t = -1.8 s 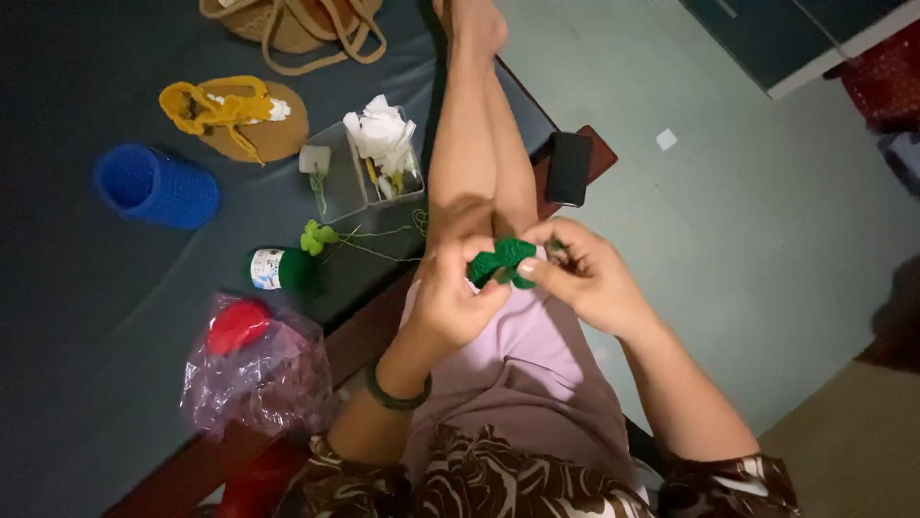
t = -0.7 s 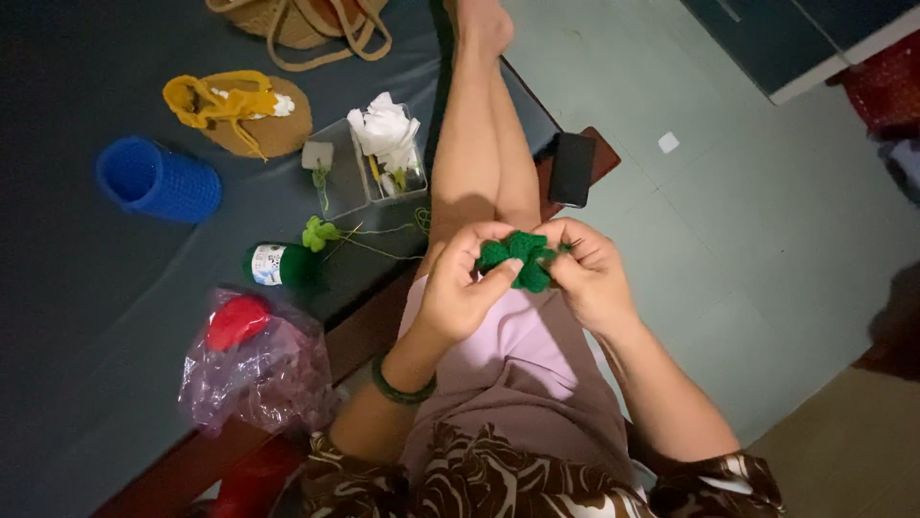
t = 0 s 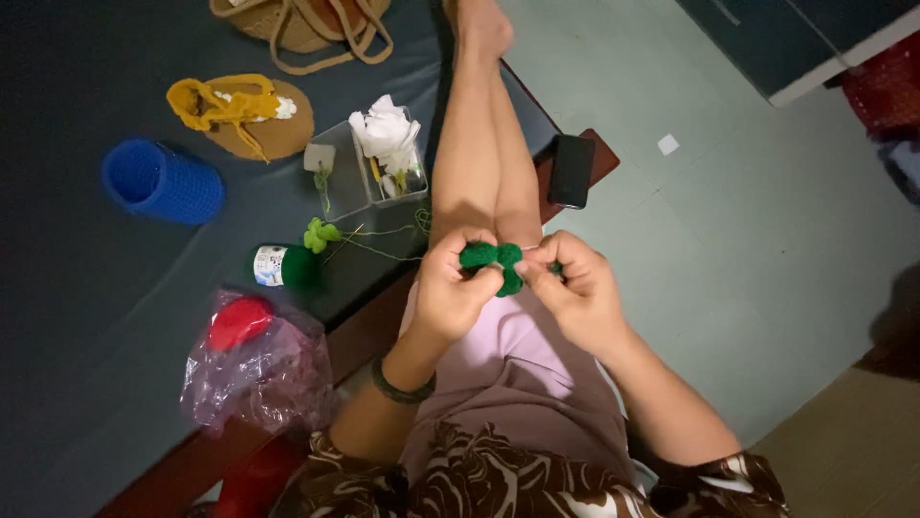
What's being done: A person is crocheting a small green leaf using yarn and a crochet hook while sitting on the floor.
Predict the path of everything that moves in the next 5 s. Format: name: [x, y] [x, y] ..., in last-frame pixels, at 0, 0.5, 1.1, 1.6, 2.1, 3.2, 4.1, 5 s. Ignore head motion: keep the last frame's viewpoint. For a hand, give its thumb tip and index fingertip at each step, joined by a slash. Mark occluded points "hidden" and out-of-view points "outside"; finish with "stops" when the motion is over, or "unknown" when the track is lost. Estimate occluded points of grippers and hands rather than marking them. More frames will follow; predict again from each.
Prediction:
dark green crocheted clover: [494, 265] [512, 270] [517, 260] [483, 282] [496, 378] [499, 259] [511, 279] [488, 311]
metal sewing needle: [529, 248] hidden hidden hidden [538, 290] hidden hidden hidden
left hand: [503, 271]/[503, 247] [522, 279]/[523, 254] [534, 268]/[509, 227] [483, 257]/[459, 205] [491, 300]/[496, 259] [490, 265]/[493, 230] [510, 281]/[511, 265] [503, 297]/[507, 288]
right hand: [522, 267]/[524, 270] [529, 261]/[537, 260] [556, 225]/[548, 262] [501, 303]/[505, 264] [534, 283]/[547, 284] [579, 252]/[573, 258] [526, 281]/[532, 263] [523, 291]/[525, 288]

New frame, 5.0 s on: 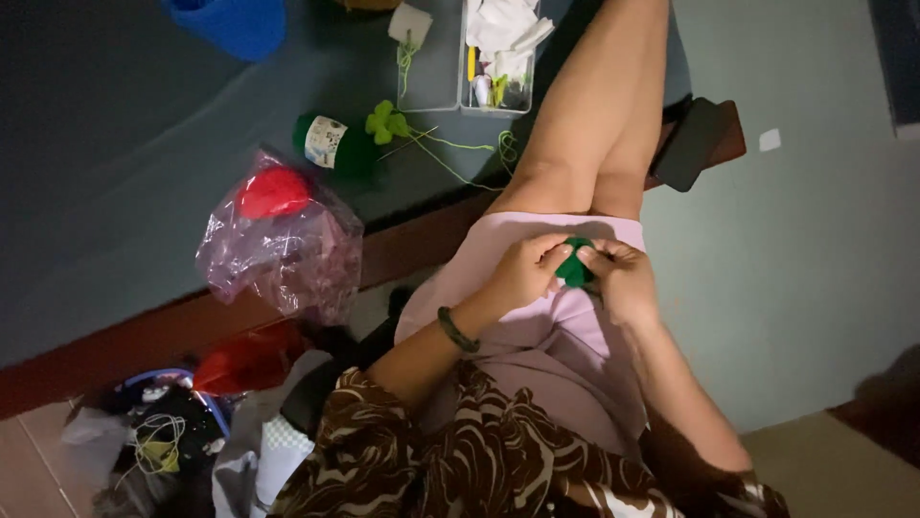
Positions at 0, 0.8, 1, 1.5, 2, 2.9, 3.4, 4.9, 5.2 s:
dark green crocheted clover: [576, 262] [631, 260] stops
lime green crocheted clover: [385, 122] [407, 128] [402, 137] [520, 180] [631, 242] [685, 227] [637, 235] [674, 233] [670, 252]
left hand: [566, 249]/[570, 242] [388, 140]/[367, 128] [365, 136]/[369, 141] [482, 180]/[474, 168] [552, 230]/[548, 219] [567, 230]/[567, 216] [555, 216]/[546, 193] [560, 230]/[565, 214] [550, 226]/[549, 219]
right hand: [586, 250]/[586, 248] [687, 245]/[677, 244] [683, 243]/[676, 245] [619, 224]/[626, 213] [583, 252]/[573, 243] [595, 238]/[613, 243] [551, 268]/[569, 267] [595, 253]/[596, 246] [608, 270]/[595, 259]

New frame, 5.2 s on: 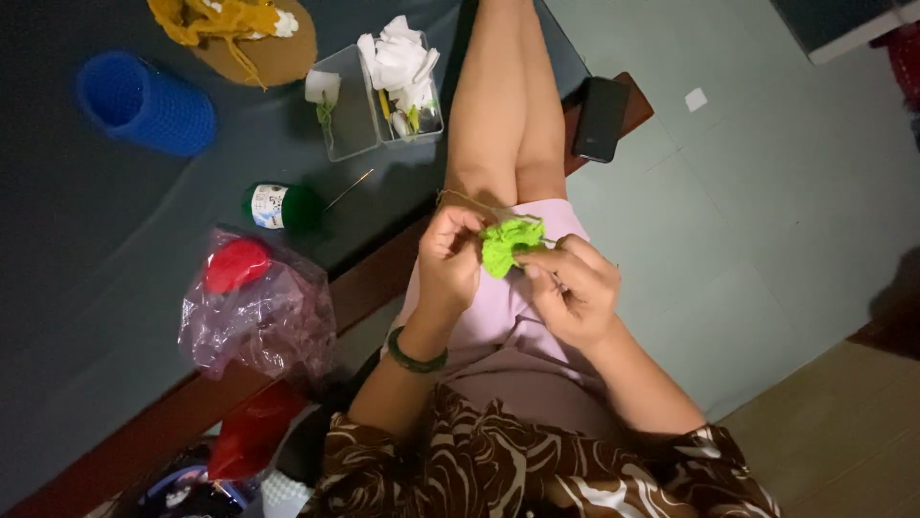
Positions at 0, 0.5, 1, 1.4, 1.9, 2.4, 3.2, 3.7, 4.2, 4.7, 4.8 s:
lime green crocheted clover: [510, 243] [526, 224] [525, 239] [502, 227] [504, 222] [505, 216] [494, 211] [489, 218] [482, 228] [459, 203] [446, 196]
left hand: [483, 234]/[479, 228] [498, 236]/[503, 230] [499, 255]/[509, 255] [490, 243]/[492, 237] [495, 239]/[499, 248] [496, 234]/[505, 239] [476, 218]/[477, 212] [485, 231]/[489, 213] [472, 228]/[483, 214] [444, 213]/[445, 200] [419, 203]/[425, 191]
right hand: [530, 261]/[516, 255] [534, 238]/[529, 233] [534, 244]/[540, 241] [526, 248]/[520, 240] [515, 238]/[524, 244] [522, 235]/[525, 238] [518, 242]/[525, 229] [514, 246]/[513, 242] [520, 247]/[521, 246] [551, 230]/[553, 228] [562, 224]/[567, 222]

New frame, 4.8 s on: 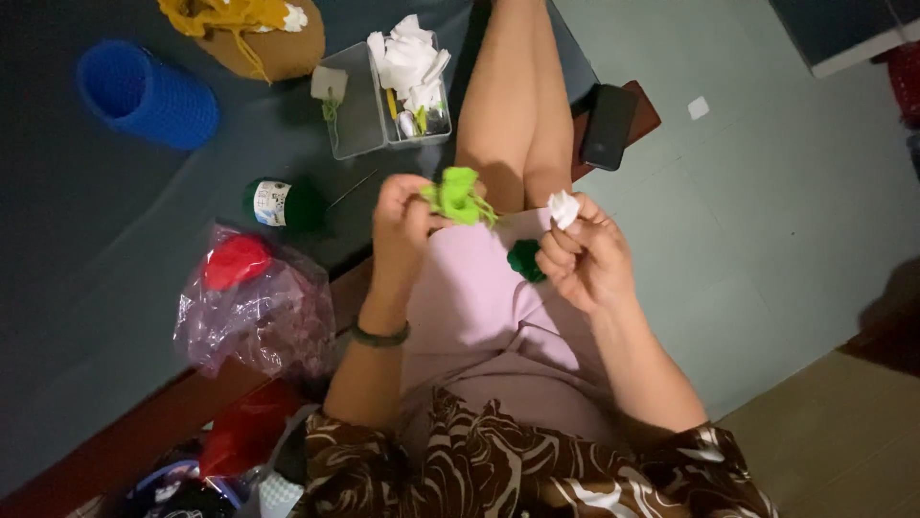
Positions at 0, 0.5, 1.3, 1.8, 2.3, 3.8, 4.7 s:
dark green crocheted clover: [528, 259] [528, 259] [528, 259] [528, 259] [528, 259] [535, 232] [567, 267]
lime green crocheted clover: [457, 196] [287, 113] stops
small white wad of stuffing: [563, 209] [585, 200] [537, 238] [548, 231] [558, 231] [574, 253] [566, 261]
left hand: [421, 199]/[428, 187] [499, 218]/[484, 185] [533, 238]/[541, 229] [545, 227]/[554, 218] [546, 233]/[549, 223] [522, 239]/[528, 224] [551, 279]/[557, 254]
right hand: [568, 226]/[573, 224] [592, 214]/[598, 215] [632, 225]/[627, 213] [558, 239]/[555, 239] [559, 239]/[561, 233] [576, 262]/[579, 255] [576, 265]/[572, 264]

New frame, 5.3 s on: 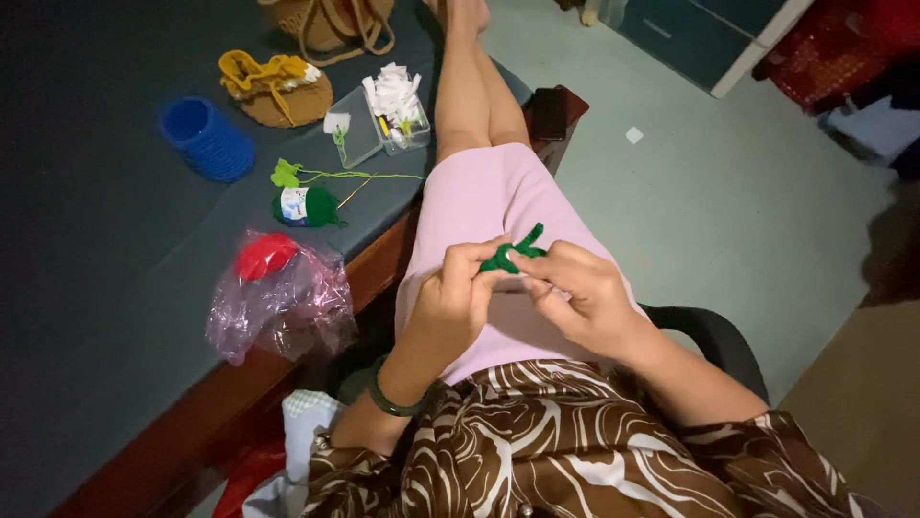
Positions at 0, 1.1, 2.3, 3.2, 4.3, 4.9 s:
small white wad of stuffing: [510, 255] hidden hidden [499, 269] hidden hidden
left hand: [508, 268]/[493, 248] [503, 258]/[499, 240] [519, 274]/[503, 244] [530, 285]/[524, 259] [515, 269]/[507, 253] [511, 275]/[504, 249]
right hand: [525, 275]/[514, 266] [618, 215]/[610, 208] [516, 283]/[528, 270] [529, 281]/[533, 280] [545, 255]/[539, 255] [542, 254]/[535, 256]

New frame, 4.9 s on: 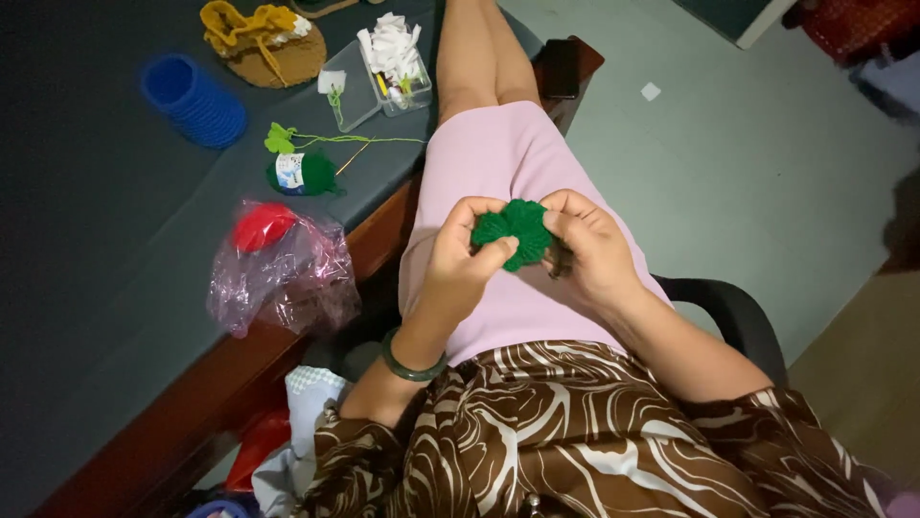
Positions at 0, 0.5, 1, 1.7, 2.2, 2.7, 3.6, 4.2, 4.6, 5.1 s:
dark green crocheted clover: [513, 233] [519, 237] [506, 221] [510, 222] [489, 215] [510, 222] [538, 246] [529, 222] [467, 182] [461, 214]
metal sewing needle: hidden hidden hidden hidden [773, 315] hidden hidden [695, 125] [747, 250] [577, 238]
left hand: [514, 240]/[507, 212] [500, 219]/[499, 211] [504, 235]/[503, 202] [509, 224]/[508, 230] [487, 236]/[468, 217] [510, 230]/[499, 189] [513, 256]/[526, 261] [497, 246]/[507, 241] [448, 205]/[451, 194] [441, 231]/[440, 216]
right hand: [548, 217]/[541, 219] [538, 218]/[539, 224] [528, 231]/[542, 186] [584, 244]/[599, 188] [780, 300]/[778, 283] [617, 249]/[629, 217] [556, 249]/[554, 237] [664, 140]/[678, 120] [690, 277]/[680, 278] [619, 235]/[602, 224]

